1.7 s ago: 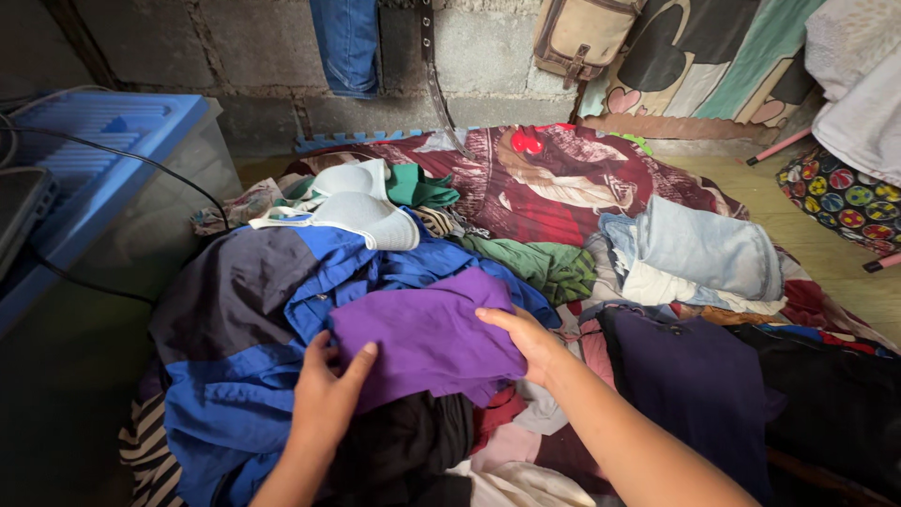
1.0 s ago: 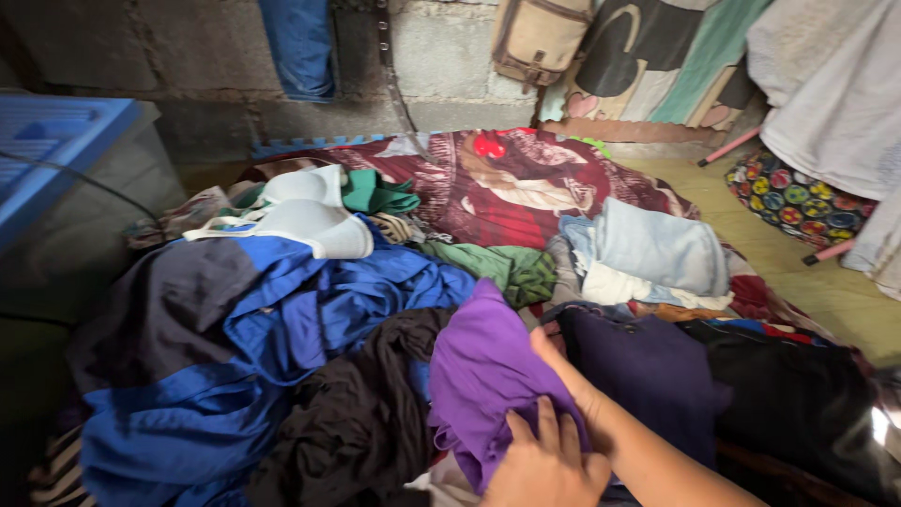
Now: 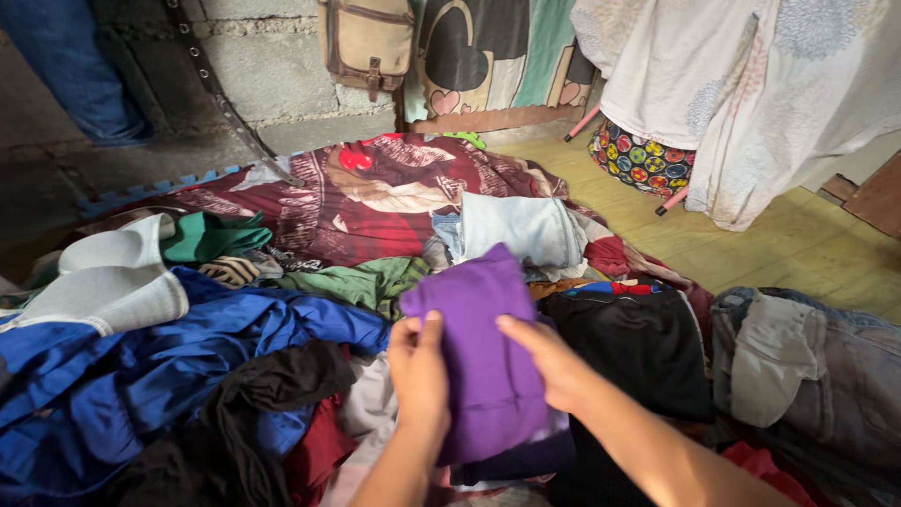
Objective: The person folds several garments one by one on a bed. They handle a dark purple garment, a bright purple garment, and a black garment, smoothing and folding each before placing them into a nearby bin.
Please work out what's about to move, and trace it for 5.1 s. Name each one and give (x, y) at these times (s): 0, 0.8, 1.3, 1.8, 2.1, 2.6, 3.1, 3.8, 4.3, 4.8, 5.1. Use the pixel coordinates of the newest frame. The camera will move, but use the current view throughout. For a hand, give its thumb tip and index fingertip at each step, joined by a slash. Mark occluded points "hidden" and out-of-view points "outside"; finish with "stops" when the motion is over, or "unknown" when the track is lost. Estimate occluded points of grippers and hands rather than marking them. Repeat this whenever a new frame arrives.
bright purple folded garment: (481, 352) (506, 385) (498, 391) (514, 394) (520, 393) (462, 317) (90, 454) hidden outside outside outside
stack of folded clothes with dark purple top: (521, 448) (521, 448) (521, 448) (461, 365) (469, 370) (367, 350) outside hidden hidden outside hidden
left hand: (430, 320)/(428, 330) (483, 335)/(460, 330) (469, 370)/(423, 384) (484, 376)/(464, 388) (487, 378)/(467, 374) (399, 308)/(404, 295) outside unknown
right hand: (505, 322)/(483, 327) (535, 346)/(544, 343) (519, 350)/(538, 344) (539, 351)/(539, 353) (549, 362)/(533, 360) (484, 264)/(475, 263) (45, 391)/(99, 371) unknown

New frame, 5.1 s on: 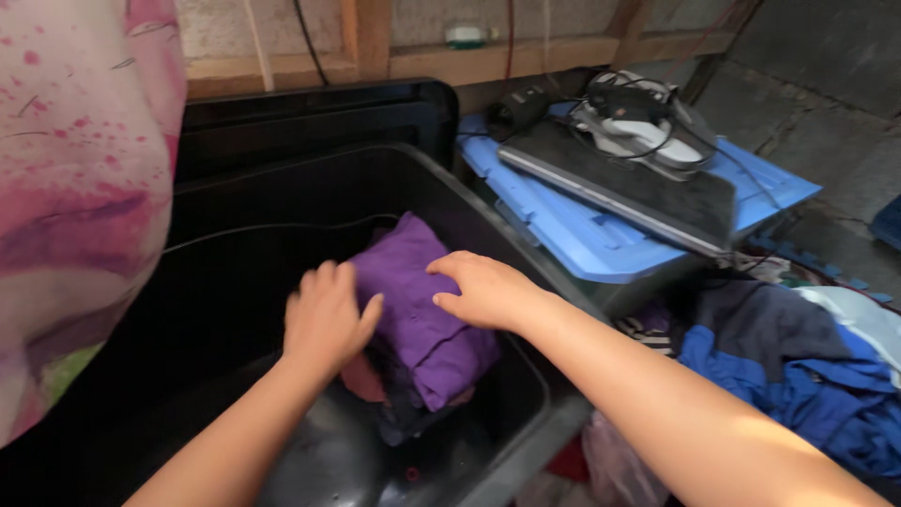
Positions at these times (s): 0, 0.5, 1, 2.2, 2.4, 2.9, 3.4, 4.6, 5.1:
bright purple folded garment: (418, 310) (359, 271) (381, 285) (381, 285) (381, 285) hidden hidden hidden hidden
stack of folded clothes with dark purple top: (394, 387) (391, 371) (332, 334) hidden hidden hidden hidden hidden hidden
black garment with grey stitching: (747, 480) (747, 480) (747, 480) (747, 480) (747, 480) (747, 480) (736, 486) outside outside
left hand: (384, 313)/(354, 284) (404, 355)/(418, 286) (384, 434)/(435, 371) (719, 401)/(740, 396) outside outside (791, 464)/(762, 454) outside outside
right hand: (439, 301)/(432, 270) (461, 315)/(453, 290) (462, 324)/(456, 299) (835, 369)/(819, 354) outside outside outside outside outside

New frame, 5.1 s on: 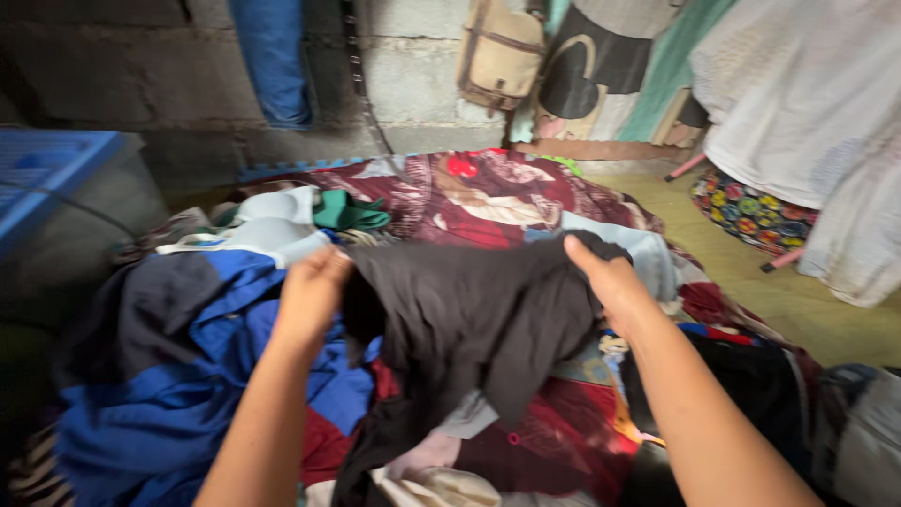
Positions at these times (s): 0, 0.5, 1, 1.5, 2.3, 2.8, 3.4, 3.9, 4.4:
black garment with grey stitching: (458, 331) (426, 363) (491, 295) (473, 343) (479, 374) (499, 380) (484, 379) (472, 373) (458, 365)
left hand: (350, 259)/(360, 261) (375, 280)/(387, 278) (449, 321)/(439, 238) (419, 254)/(425, 258) (421, 261)/(442, 273) (452, 312)/(463, 303) (450, 288)/(462, 289) (466, 319)/(470, 307) (437, 266)/(460, 279)
right hand: (565, 250)/(558, 255) (489, 321)/(517, 316) (553, 252)/(532, 244) (535, 279)/(546, 278) (505, 342)/(510, 297) (510, 321)/(509, 316) (504, 310)/(510, 271) (522, 289)/(508, 275) (473, 303)/(467, 301)

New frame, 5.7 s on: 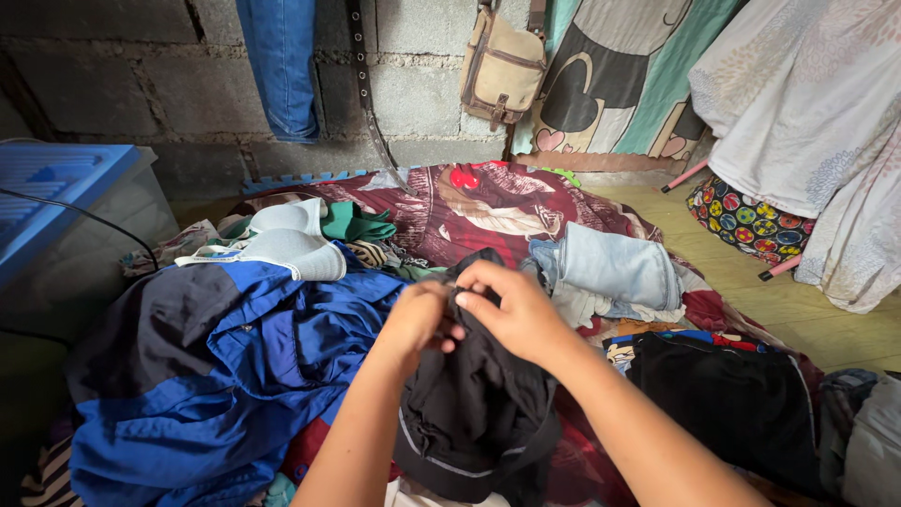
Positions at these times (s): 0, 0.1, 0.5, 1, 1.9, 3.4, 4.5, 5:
black garment with grey stitching: (476, 394) (474, 395) (466, 397) (470, 402) (434, 293) (421, 357) (408, 343) (372, 371)
left hand: (447, 279)/(459, 297) (424, 268)/(434, 283) (448, 269)/(451, 294) (506, 290)/(494, 310) (359, 244)/(357, 240) (436, 278)/(440, 301) (379, 246)/(402, 249) (441, 270)/(453, 278)
right hand: (464, 300)/(467, 291) (459, 308)/(465, 302) (459, 290)/(450, 298) (489, 329)/(479, 326) (630, 202)/(619, 208) (500, 307)/(492, 285) (469, 314)/(482, 302) (466, 316)/(461, 317)

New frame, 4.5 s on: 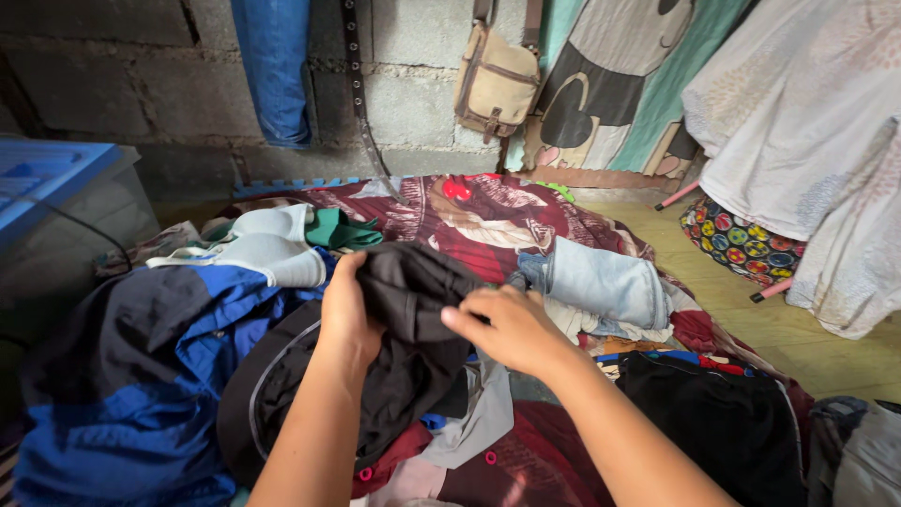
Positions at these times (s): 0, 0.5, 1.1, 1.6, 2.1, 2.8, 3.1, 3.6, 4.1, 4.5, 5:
black garment with grey stitching: (387, 352) (349, 380) (495, 418) outside outside outside outside (553, 496) (534, 385) (531, 319) (489, 264)
left hand: (361, 253)/(385, 256) (423, 279)/(436, 288) (525, 308)/(530, 313) (529, 410)/(496, 406) (440, 286)/(439, 295) (418, 336)/(387, 343) (454, 338)/(416, 345) (520, 300)/(515, 305) (513, 243)/(528, 255) (583, 205)/(560, 187) (434, 269)/(421, 277)
right hand: (450, 325)/(465, 312) (448, 327)/(442, 327) (499, 355)/(497, 345) (508, 414)/(498, 398) (488, 392)/(509, 402) (588, 268)/(558, 278) (700, 216)/(654, 233) (590, 307)/(589, 306) (566, 333)/(554, 344) (573, 215)/(557, 215) (595, 143)/(570, 145)

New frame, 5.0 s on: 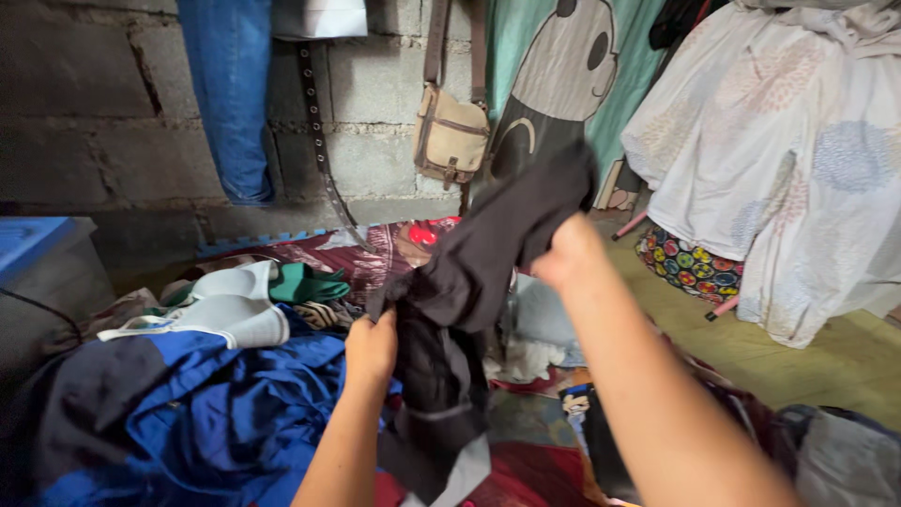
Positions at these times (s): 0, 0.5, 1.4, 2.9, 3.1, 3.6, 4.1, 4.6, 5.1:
black garment with grey stitching: (450, 303) (412, 377) (420, 394) (390, 399) (413, 397) (426, 386) (427, 396) (430, 387) (449, 403)
left hand: (400, 313)/(389, 322) (381, 313)/(389, 330) (405, 293)/(412, 293) (334, 337)/(325, 337) (391, 328)/(388, 326) (361, 362)/(357, 340) (401, 348)/(398, 329) (396, 407)/(376, 452) (392, 362)/(403, 362)
right hand: (532, 184)/(509, 187) (428, 326)/(432, 316) (436, 335)/(438, 335) (521, 285)/(534, 284) (442, 340)/(441, 306) (469, 334)/(503, 343) (449, 383)/(456, 308) (522, 299)/(538, 299) (460, 373)/(455, 306)

